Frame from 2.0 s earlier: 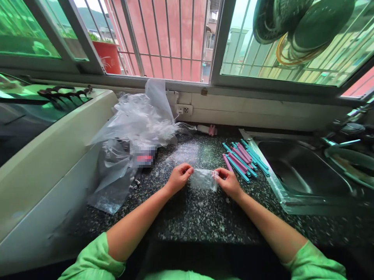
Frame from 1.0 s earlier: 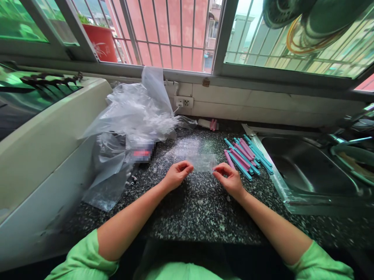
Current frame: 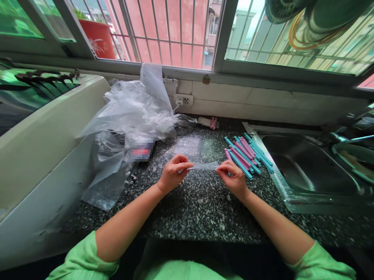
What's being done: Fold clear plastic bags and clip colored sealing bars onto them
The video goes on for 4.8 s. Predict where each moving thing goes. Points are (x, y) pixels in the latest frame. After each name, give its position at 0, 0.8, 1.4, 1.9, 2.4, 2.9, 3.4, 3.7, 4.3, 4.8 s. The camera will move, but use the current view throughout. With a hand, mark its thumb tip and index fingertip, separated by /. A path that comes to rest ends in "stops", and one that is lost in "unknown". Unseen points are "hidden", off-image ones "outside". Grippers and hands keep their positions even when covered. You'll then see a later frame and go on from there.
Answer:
small clear plastic bag: (205, 166) (201, 173) (203, 172) (198, 192) (200, 185) (199, 190) (197, 191) (192, 182) (191, 183) (190, 185)
left hand: (190, 167)/(195, 167) (191, 161)/(192, 168) (195, 169)/(197, 172) (203, 180)/(201, 182) (201, 174)/(198, 177) (199, 174)/(198, 177) (199, 173)/(196, 177) (193, 166)/(191, 170) (195, 167)/(191, 170) (196, 169)/(191, 171)
right hand: (217, 169)/(217, 171) (214, 180)/(207, 182) (216, 168)/(217, 173) (208, 177)/(213, 183) (209, 174)/(212, 179) (206, 178)/(206, 180) (202, 176)/(202, 178) (197, 170)/(197, 172) (199, 172)/(199, 174) (199, 173)/(199, 175)

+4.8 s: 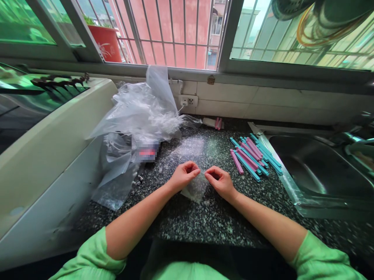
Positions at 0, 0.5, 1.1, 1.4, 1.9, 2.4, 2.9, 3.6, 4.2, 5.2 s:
small clear plastic bag: (197, 187) (197, 183) (197, 187) (197, 187) (199, 186) (200, 186) (203, 185) (208, 175) (203, 182) (200, 175)
left hand: (203, 171)/(197, 172) (201, 168)/(196, 171) (203, 171)/(199, 174) (203, 172)/(199, 174) (199, 169)/(197, 172) (199, 169)/(197, 172) (202, 175)/(200, 178) (202, 176)/(198, 179) (202, 176)/(198, 184) (198, 166)/(195, 171)
right hand: (205, 174)/(205, 177) (208, 172)/(208, 176) (206, 174)/(207, 178) (206, 174)/(207, 177) (207, 174)/(208, 177) (207, 174)/(208, 177) (210, 171)/(210, 175) (217, 162)/(217, 165) (210, 169)/(210, 171) (209, 172)/(209, 174)

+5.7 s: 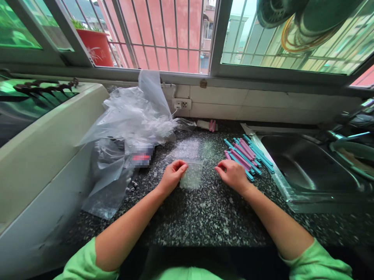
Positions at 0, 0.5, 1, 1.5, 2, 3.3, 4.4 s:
small clear plastic bag: (192, 174) (190, 176) (191, 178) (192, 177) (195, 182) stops
pink sealing clip bar: (229, 158) (229, 158) (224, 160) (212, 159) (205, 166) (200, 170) (197, 171)
left hand: (189, 165)/(187, 169) (189, 165)/(186, 169) (192, 170)/(190, 169) (193, 167)/(187, 173) (195, 175)/(195, 175) (194, 168)/(191, 175) (190, 164)/(192, 176)
right hand: (215, 167)/(218, 169) (230, 167)/(237, 167) (229, 164)/(234, 165) (217, 167)/(220, 170) (209, 175)/(212, 175) (206, 179)/(209, 173) (208, 177)/(208, 176)

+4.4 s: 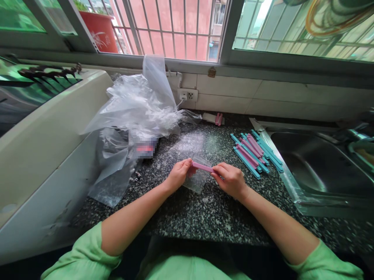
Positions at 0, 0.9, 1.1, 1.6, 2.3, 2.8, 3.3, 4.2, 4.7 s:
pink sealing clip bar: (203, 167) (203, 167) (203, 167) (203, 166) (204, 165) (208, 163) (210, 163) (222, 162) (222, 161)
left hand: (194, 158)/(195, 170) (194, 159)/(196, 168) (194, 159)/(196, 169) (194, 159)/(195, 168) (194, 158)/(196, 167) (193, 157)/(194, 167) (190, 156)/(192, 165) (187, 154)/(191, 163) (187, 153)/(190, 162)
right hand: (212, 172)/(212, 171) (213, 171)/(213, 170) (213, 171)/(214, 170) (214, 171)/(213, 170) (214, 169)/(213, 168) (218, 166)/(217, 165) (220, 166)/(219, 164) (224, 164)/(224, 160) (225, 163)/(224, 159)

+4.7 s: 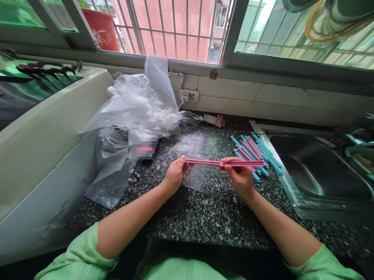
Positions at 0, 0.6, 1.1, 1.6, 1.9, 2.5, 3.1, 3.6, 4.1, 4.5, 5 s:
pink sealing clip bar: (223, 163) (220, 164) (220, 166) (228, 161) (223, 164) (218, 168) (214, 168) (212, 168) (207, 167) (205, 166) (202, 165)
left hand: (188, 155)/(190, 163) (187, 154)/(190, 165) (189, 155)/(191, 166) (196, 163)/(193, 166) (198, 165)/(196, 168) (199, 163)/(195, 166) (195, 162)/(189, 166) (195, 162)/(189, 167) (197, 163)/(193, 168) (199, 164)/(193, 168) (197, 166)/(194, 167)
right hand: (226, 166)/(225, 161) (221, 165)/(222, 162) (217, 168)/(217, 165) (224, 162)/(226, 159) (220, 165)/(222, 163) (215, 170)/(216, 168) (214, 171)/(216, 164) (216, 171)/(216, 169) (215, 172)/(214, 169) stops

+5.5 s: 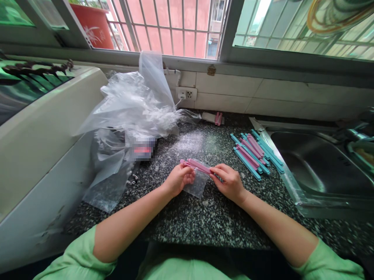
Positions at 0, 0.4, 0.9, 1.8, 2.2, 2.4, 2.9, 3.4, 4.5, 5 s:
small clear plastic bag: (197, 180) (197, 180) (197, 181) (198, 181) (198, 181) (199, 181) (204, 171) (198, 180) (197, 165) (205, 136)
pink sealing clip bar: (198, 166) (198, 167) (201, 169) (201, 169) (201, 169) (201, 169) (207, 162) (201, 168) (201, 157) (211, 131)
left hand: (195, 169)/(193, 168) (198, 167)/(195, 171) (197, 167)/(195, 169) (199, 168)/(195, 170) (198, 168)/(195, 173) (198, 168)/(194, 174) (202, 173)/(197, 176) (201, 170)/(197, 169) (199, 160)/(196, 163) (202, 135)/(199, 130)
right hand: (212, 174)/(207, 171) (211, 174)/(206, 171) (211, 174)/(212, 162) (211, 174)/(212, 175) (211, 174)/(212, 175) (211, 174)/(212, 175) (216, 168)/(217, 170) (212, 173)/(213, 173) (210, 165)/(210, 166) (214, 140)/(215, 141)

